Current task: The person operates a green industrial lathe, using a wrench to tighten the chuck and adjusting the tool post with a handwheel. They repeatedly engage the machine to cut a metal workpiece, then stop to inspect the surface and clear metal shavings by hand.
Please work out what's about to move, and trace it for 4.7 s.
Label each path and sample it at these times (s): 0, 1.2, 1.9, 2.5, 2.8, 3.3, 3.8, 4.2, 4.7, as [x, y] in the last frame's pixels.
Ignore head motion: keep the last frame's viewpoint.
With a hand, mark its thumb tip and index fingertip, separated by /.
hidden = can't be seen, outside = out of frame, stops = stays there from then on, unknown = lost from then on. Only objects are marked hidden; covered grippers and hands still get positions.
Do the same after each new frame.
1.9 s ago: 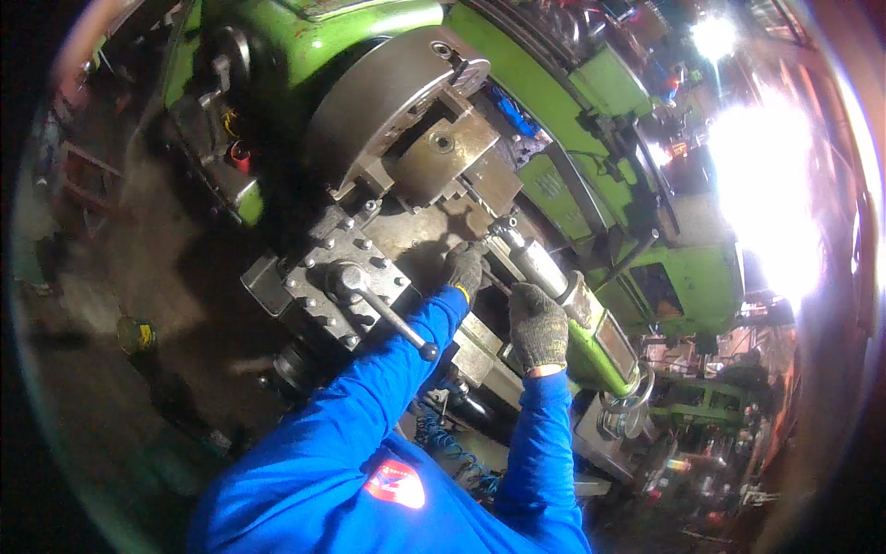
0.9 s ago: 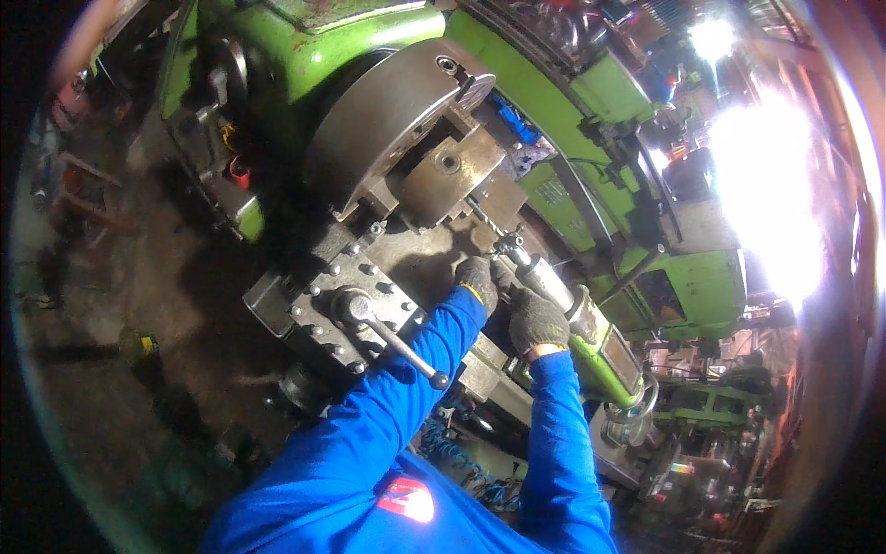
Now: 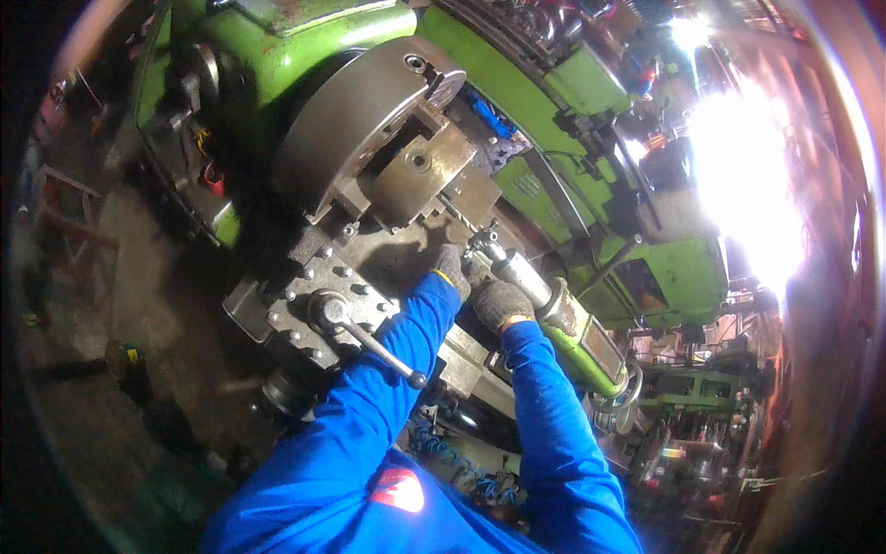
L-shaped metal hex key: hidden hidden hidden [460, 258] [445, 259] [468, 237] [489, 218] stops
left hand: [472, 243]/[478, 253] [475, 243]/[478, 250] [472, 246]/[476, 251] [430, 332]/[425, 318] [415, 351]/[408, 334] [418, 353]/[411, 335] [424, 351]/[416, 344] stops
right hand: [466, 294]/[474, 287] [470, 294]/[473, 290] [468, 293]/[471, 290] [455, 286]/[454, 279] [439, 289]/[437, 285] [505, 273]/[496, 260] [496, 214]/[487, 215] stops

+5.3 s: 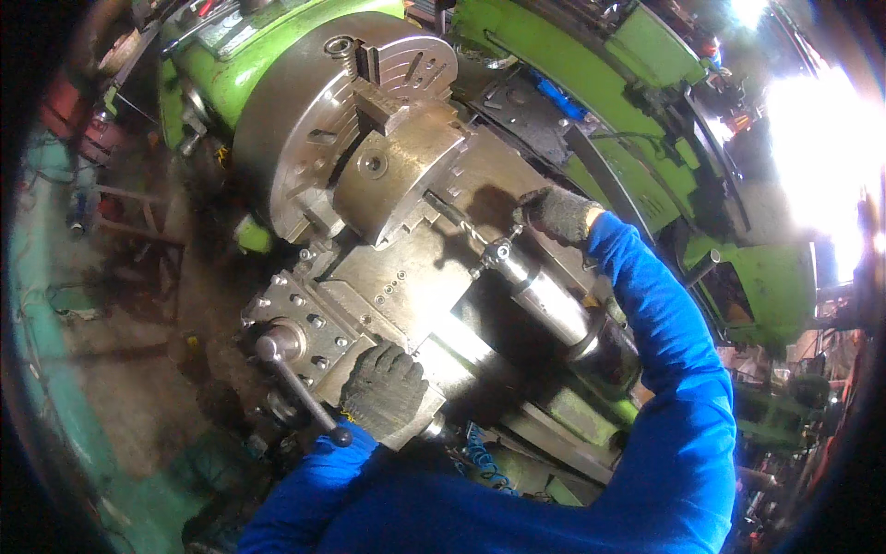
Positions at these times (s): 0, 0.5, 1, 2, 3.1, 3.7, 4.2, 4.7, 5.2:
left hand: [422, 386]/[416, 376] [425, 389]/[419, 374] [424, 390]/[418, 374] [577, 245]/[582, 205] [547, 229]/[539, 223] [548, 233]/[541, 225] [546, 237]/[542, 228] [549, 240]/[547, 231] [557, 233]/[547, 222]
right hand: [537, 237]/[515, 224] [531, 232]/[513, 220] [528, 221]/[517, 215] [549, 235]/[536, 224] [547, 247]/[543, 237] [552, 244]/[544, 239] [552, 248]/[548, 245] [563, 250]/[556, 248] [563, 248]/[557, 252]

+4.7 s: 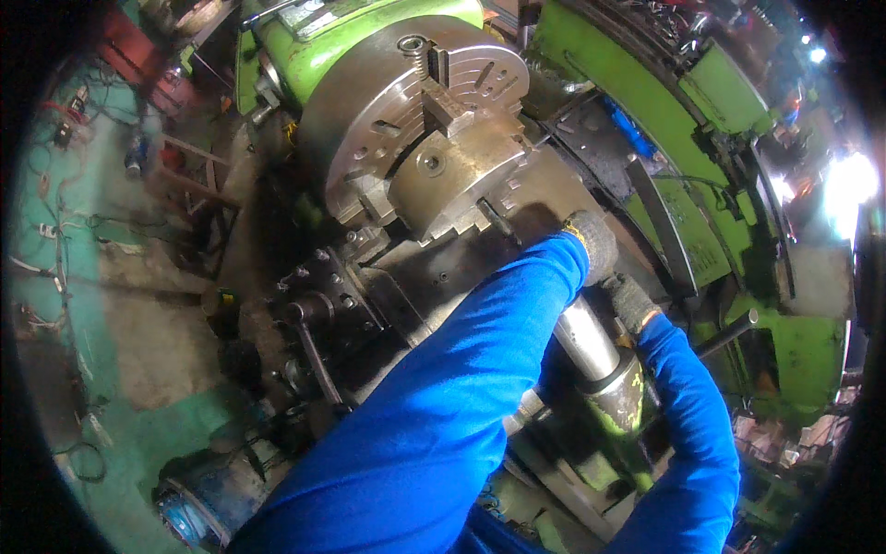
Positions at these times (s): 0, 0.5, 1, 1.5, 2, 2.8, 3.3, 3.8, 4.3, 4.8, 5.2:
L-shaped metal hex key: hidden hidden hidden hidden [568, 234] [574, 229] [588, 232] [653, 191] [532, 399] [490, 358] [461, 395]
left hand: [592, 268]/[592, 259] [603, 263]/[594, 250] [598, 264]/[596, 255] [599, 266]/[597, 258] [584, 236]/[584, 207] [359, 344]/[364, 332] [374, 360]/[369, 347] [379, 378]/[354, 372] [378, 374]/[365, 369] [452, 463]/[465, 447] [464, 439]/[472, 422]
right hand: [606, 281]/[600, 279] [606, 279]/[600, 282] [608, 282]/[608, 286] [605, 281]/[599, 279] [590, 274]/[581, 253] [583, 256]/[587, 247] [590, 260]/[597, 256] [630, 213]/[640, 211] [521, 409]/[529, 391] [495, 372]/[489, 359] [476, 403]/[476, 388]

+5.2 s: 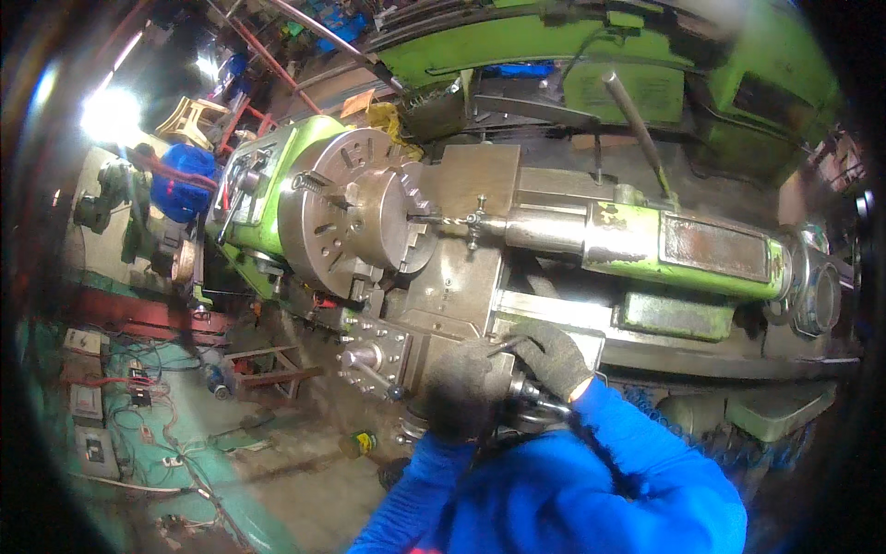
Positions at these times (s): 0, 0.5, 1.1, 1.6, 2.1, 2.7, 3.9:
L-shaped metal hex key: [507, 345] [512, 285] [528, 246] [540, 218] [528, 232] hidden hidden
left hand: [503, 366]/[497, 348] [382, 350]/[368, 341] [370, 365]/[358, 344] [356, 368]/[349, 349] [354, 372]/[349, 356] [352, 370]/[348, 353] [367, 350]/[365, 338]
right hand: [520, 343]/[516, 333] [515, 321]/[515, 321] [496, 277]/[489, 263] [479, 255]/[475, 244] [461, 262]/[458, 251] [465, 263]/[461, 252] [476, 251]/[483, 243]

